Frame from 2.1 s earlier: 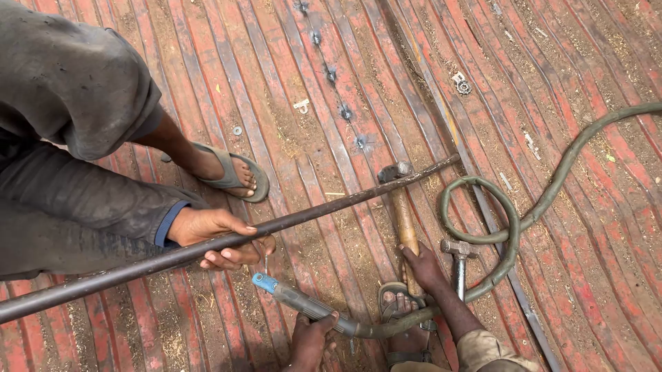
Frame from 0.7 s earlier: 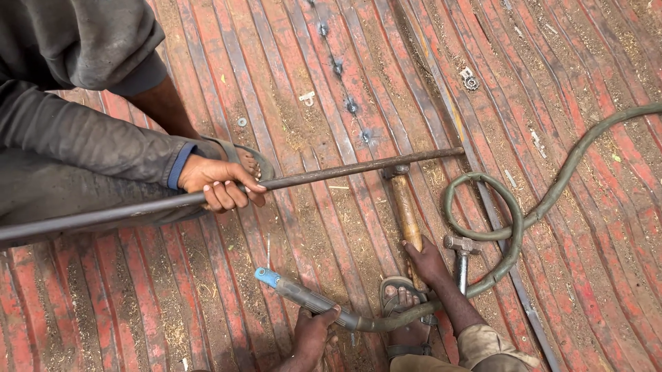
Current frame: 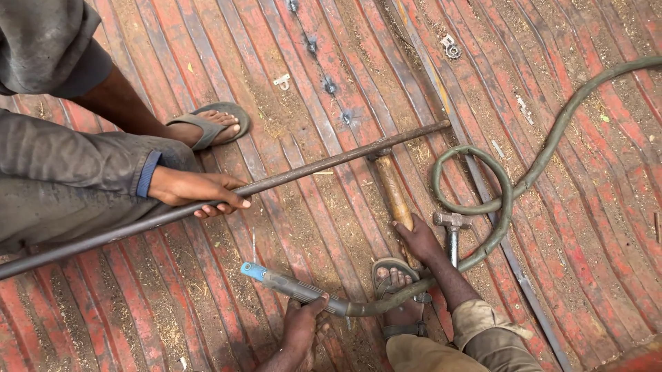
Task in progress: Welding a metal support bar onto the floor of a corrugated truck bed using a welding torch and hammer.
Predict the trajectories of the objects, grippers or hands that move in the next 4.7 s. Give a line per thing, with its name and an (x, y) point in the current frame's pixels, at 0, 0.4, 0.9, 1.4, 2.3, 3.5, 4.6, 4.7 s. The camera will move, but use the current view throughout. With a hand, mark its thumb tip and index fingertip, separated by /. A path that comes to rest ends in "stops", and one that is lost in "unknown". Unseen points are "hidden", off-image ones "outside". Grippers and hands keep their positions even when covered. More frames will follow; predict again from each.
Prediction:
blue-tipped welding electrode holder: (288, 286) (287, 285) (290, 276) (371, 238) (397, 251) (358, 231) (370, 210) (368, 210)
thin welding electrode: (253, 246) (254, 244) (261, 238) (359, 189) (374, 194) (348, 185) (353, 168) (351, 166)
left hand: (324, 295)/(318, 298) (323, 294)/(318, 297) (327, 286)/(319, 290) (391, 268)/(385, 260) (408, 298)/(398, 295) (378, 245)/(344, 264) (391, 250)/(369, 231) (391, 250)/(368, 232)
right hand: (396, 224)/(401, 223) (394, 222)/(412, 216) (398, 229)/(414, 212) (383, 283)/(384, 249) (415, 289)/(421, 263) (377, 272)/(377, 251) (383, 242)/(392, 226) (381, 241)/(390, 224)

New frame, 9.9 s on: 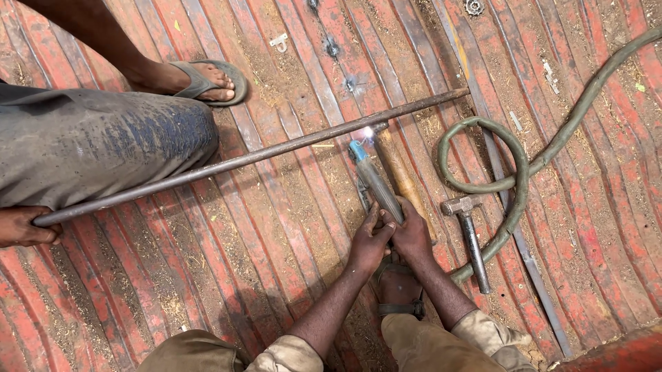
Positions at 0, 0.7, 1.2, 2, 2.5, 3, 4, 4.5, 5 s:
blue-tipped welding electrode holder: (376, 184) (347, 227) (338, 266) hidden hidden (373, 230) outside outside outside
thick green welding cable: (521, 174) (521, 174) (520, 168) (529, 153) outside hidden outside outside outside
small steel-handled hammer: (470, 238) (470, 238) (470, 238) (508, 235) outside hidden outside outside outside
thin welding electrode: hidden (321, 173) (310, 210) hidden hidden (293, 107) (545, 211) (655, 256) outside
left hand: (393, 225)/(372, 204) (372, 248)/(366, 244) (370, 296)/(367, 291) unknown
right hand: (383, 213)/(392, 200) (373, 264)/(373, 234) (494, 210)/(537, 208) (495, 235)/(510, 227) outside unknown

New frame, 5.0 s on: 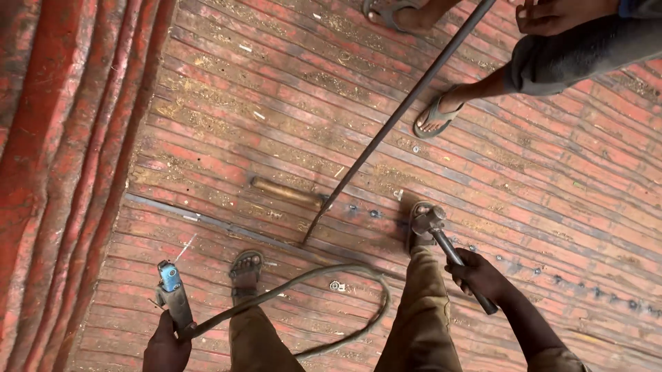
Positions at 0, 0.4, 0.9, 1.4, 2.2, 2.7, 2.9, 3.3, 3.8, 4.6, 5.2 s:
blue-tipped welding electrode holder: (177, 301) (268, 353) (406, 354) (401, 337) (339, 300) (344, 296) (341, 285) (339, 266) (336, 257) (341, 259) (361, 282)
thick green welding cable: (378, 277) (360, 262) (356, 284) (375, 310) (367, 314) stops
wooden-handled hammer: (290, 193) (290, 193) (290, 193) (290, 193) (286, 196) (310, 165) (321, 157) (345, 131) (334, 165) (387, 133) (387, 133)
small steel-handled hammer: (449, 251) (525, 204) (504, 167) (367, 184) (353, 192) stops
thin welding electrode: (184, 249) (246, 301) (365, 315) (339, 312) (302, 307) (306, 300) (305, 286) (302, 263) (303, 251) (309, 256) (325, 282)
left hand: (194, 325)/(175, 315) (295, 365)/(272, 369) (423, 357)/(410, 366) (424, 326)/(419, 329) (356, 285)/(352, 289) (362, 282)/(358, 286) (359, 273)/(354, 278) (357, 258)/(353, 262) (357, 248)/(353, 250) (360, 250)/(356, 253) (377, 271)/(370, 276)
right hand: (449, 270)/(450, 270) (545, 206)/(542, 203) (504, 155)/(512, 150) (382, 148)/(369, 141) (297, 188)/(279, 200) (315, 168)/(304, 165) (329, 165)/(321, 155) (351, 141)/(352, 134) (336, 173)/(335, 165) (345, 186)/(323, 189) (324, 181)/(303, 189)

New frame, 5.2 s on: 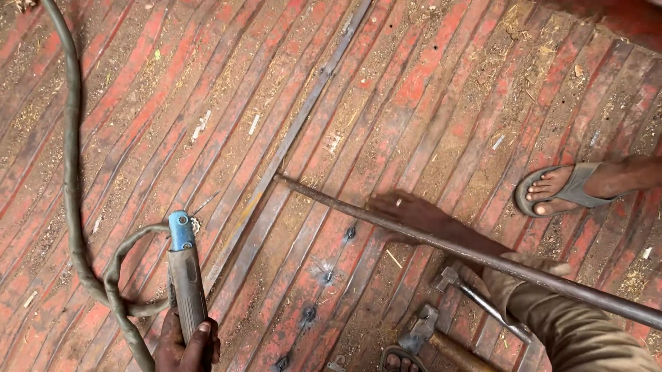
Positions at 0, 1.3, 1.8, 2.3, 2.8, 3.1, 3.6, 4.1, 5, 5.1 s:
blue-tipped welding electrode holder: (187, 279) (228, 231) (226, 240) (202, 252) (202, 248) (204, 248) (216, 243) (220, 241) stops
wooden-handled hammer: (455, 350) (449, 344) (427, 298) (417, 178) (426, 152) (426, 154) (427, 168) (416, 179) stops
thin welding electrode: (204, 205) (249, 163) (246, 172) (219, 179) (223, 176) (227, 176) (240, 174) (245, 172) stops
left hand: (204, 319)/(197, 300) (244, 274)/(239, 266) (241, 284)/(236, 276) (221, 298)/(215, 286) (221, 294)/(216, 285) (223, 295)/(217, 285) (231, 292)/(226, 281) (236, 288)/(232, 281) (238, 285)/(234, 276) (239, 284)/(234, 276)
right hand: (386, 228)/(375, 191) (426, 357)/(437, 320) (420, 303)/(422, 284) (406, 191)/(405, 163) (408, 167)/(399, 149) (407, 168)/(400, 150) (407, 181)/(406, 161) (402, 187)/(404, 161) (405, 188)/(406, 169) (406, 187)/(407, 169)

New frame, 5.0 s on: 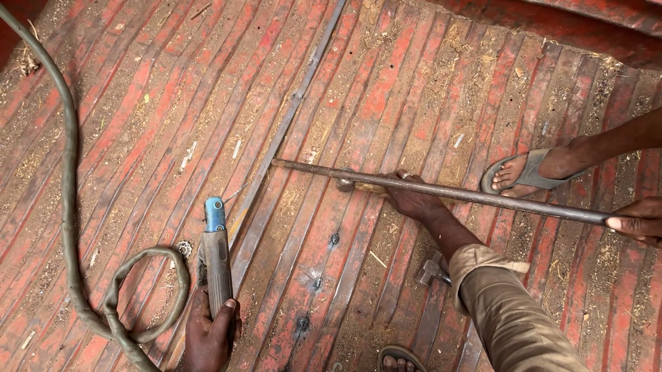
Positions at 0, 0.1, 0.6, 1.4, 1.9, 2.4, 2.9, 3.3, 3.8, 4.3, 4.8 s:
blue-tipped welding electrode holder: (216, 258) (216, 259) (220, 258) (232, 262) (273, 258) (429, 334) (491, 365) (443, 333) (383, 333) (291, 362) outside
thick green welding cable: (110, 312) (110, 312) (110, 312) (110, 312) (110, 312) (187, 280) (215, 269) (204, 272) stops
wooden-handled hammer: (393, 190) (393, 190) (394, 192) (401, 192) (408, 189) stops
small steel-handled hammer: (438, 274) (438, 274) (438, 274) (438, 274) (438, 274) (438, 274) (438, 274) (438, 274) (438, 274) (459, 286) (379, 248)
thin welding electrode: (234, 194) (234, 194) (242, 190) (254, 195) (293, 195) hidden hidden hidden hidden (240, 297) (216, 311)
left hand: (231, 301)/(227, 294) (232, 299)/(227, 294) (235, 299)/(230, 295) (244, 305)/(240, 299) (287, 306)/(282, 293) outside (353, 361)/(351, 327) outside/(319, 335) outside/(349, 347) outside outside
right hand: (384, 197)/(383, 180) (386, 196)/(385, 180) (386, 201)/(385, 178) (409, 211)/(422, 186) (352, 291)/(344, 277) (437, 357)/(414, 348) outside/(495, 371) (451, 370)/(453, 336) (389, 332)/(373, 313) (458, 301)/(480, 282) (383, 257)/(384, 266)

